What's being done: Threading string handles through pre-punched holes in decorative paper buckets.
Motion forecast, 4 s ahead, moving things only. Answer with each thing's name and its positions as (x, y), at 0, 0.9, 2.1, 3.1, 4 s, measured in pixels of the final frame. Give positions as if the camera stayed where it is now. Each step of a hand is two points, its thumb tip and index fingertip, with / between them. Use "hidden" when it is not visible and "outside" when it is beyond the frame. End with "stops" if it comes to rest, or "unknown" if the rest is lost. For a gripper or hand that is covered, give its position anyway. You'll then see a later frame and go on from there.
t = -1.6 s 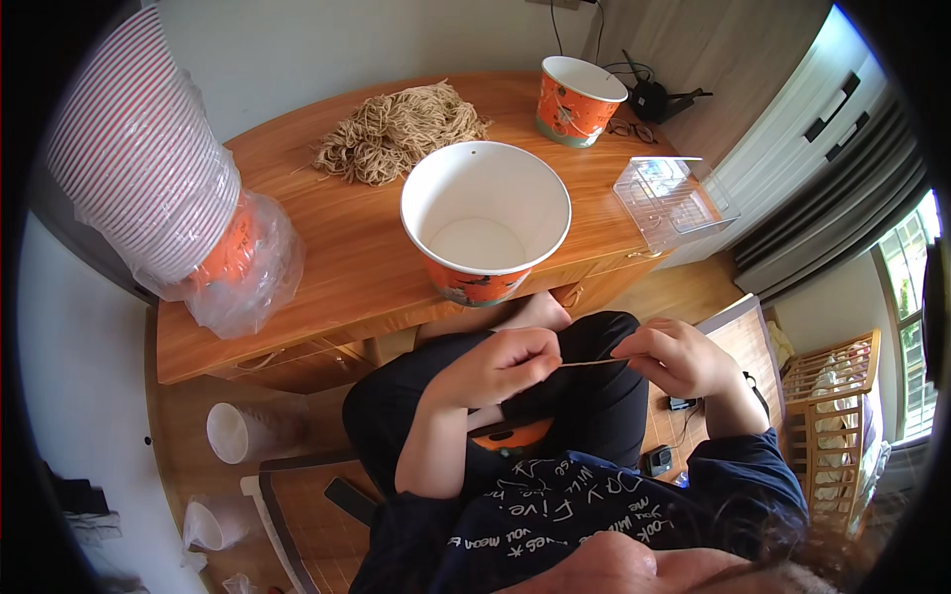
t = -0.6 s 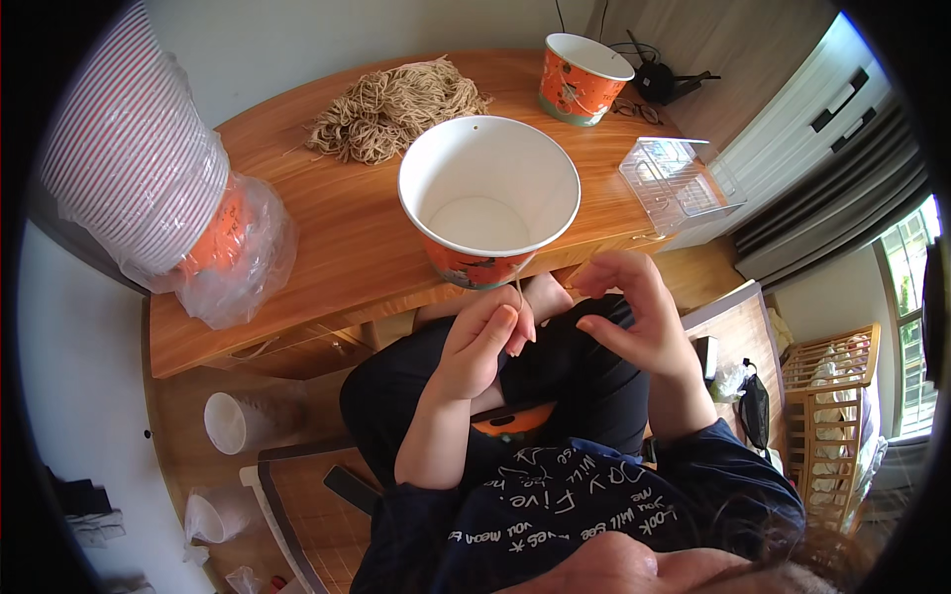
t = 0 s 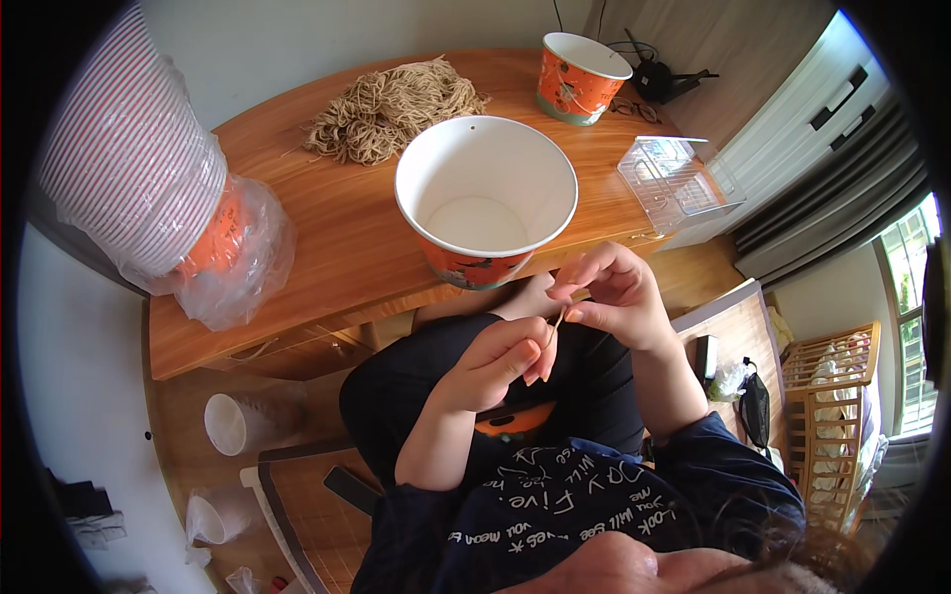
piece of tan string: (559, 319) (560, 320) (534, 308) (502, 284) (492, 273)
left hand: (527, 345)/(535, 374) (542, 329)/(577, 365) (542, 317)/(552, 315) (499, 293)/(500, 307) (500, 280)/(502, 289)
right hand: (571, 315)/(577, 282) (573, 303)/(579, 296) (537, 302)/(545, 264) (546, 285)/(533, 269) (520, 244)/(497, 226)

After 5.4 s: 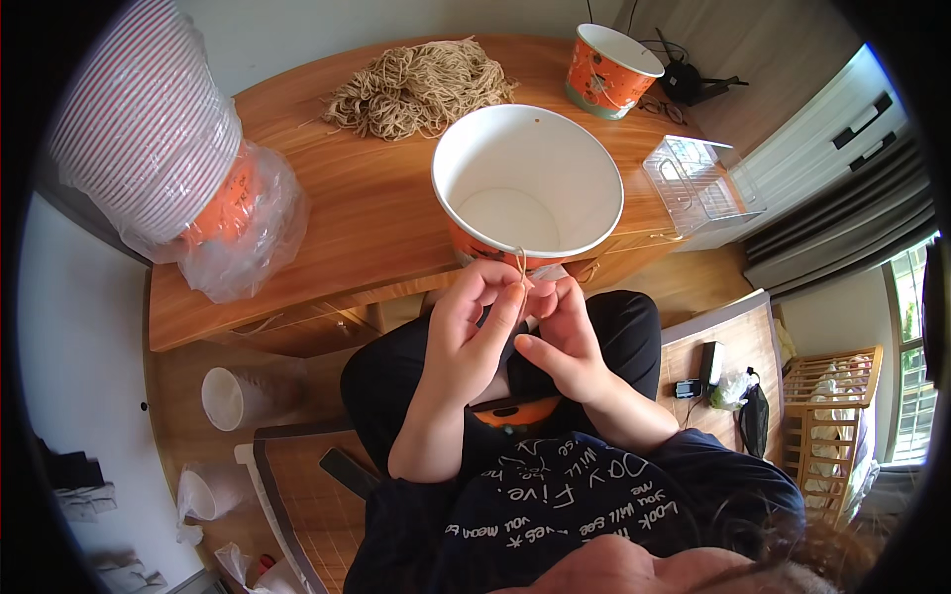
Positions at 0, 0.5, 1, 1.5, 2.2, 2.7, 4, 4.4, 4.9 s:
piece of tan string: (523, 272) (537, 290) (528, 291) (527, 283) (521, 281) (523, 277) (503, 272) stops
left hand: (515, 290)/(520, 290) (524, 293)/(524, 288) (517, 289)/(521, 283) (519, 298)/(517, 278) (512, 301)/(514, 290) (506, 300)/(507, 280) (488, 289)/(484, 284) (483, 287)/(487, 280) (491, 303)/(507, 281)
right hand: (520, 344)/(544, 308) (552, 364)/(577, 346) (528, 361)/(542, 346) (526, 343)/(551, 326) (534, 323)/(538, 312) (517, 319)/(521, 308) (523, 298)/(521, 287) (515, 303)/(514, 294) (515, 310)/(512, 292)

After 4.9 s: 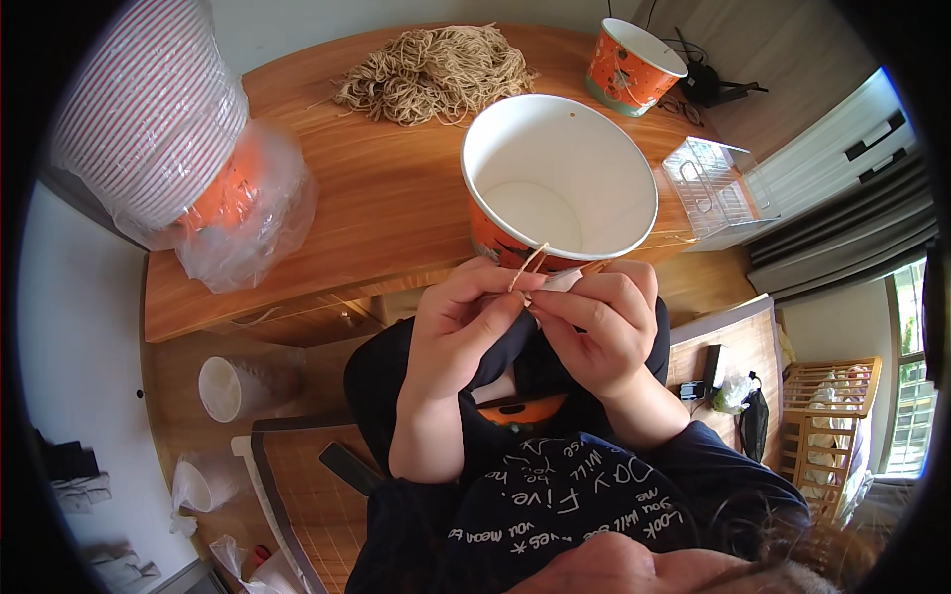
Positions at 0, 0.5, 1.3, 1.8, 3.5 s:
left hand: (516, 304)/(534, 281) (516, 287)/(504, 264) (523, 292)/(515, 285) stops
right hand: (537, 310)/(538, 292) (543, 300)/(538, 277) (546, 293)/(531, 270) (547, 290)/(550, 279) (554, 282)/(556, 268)

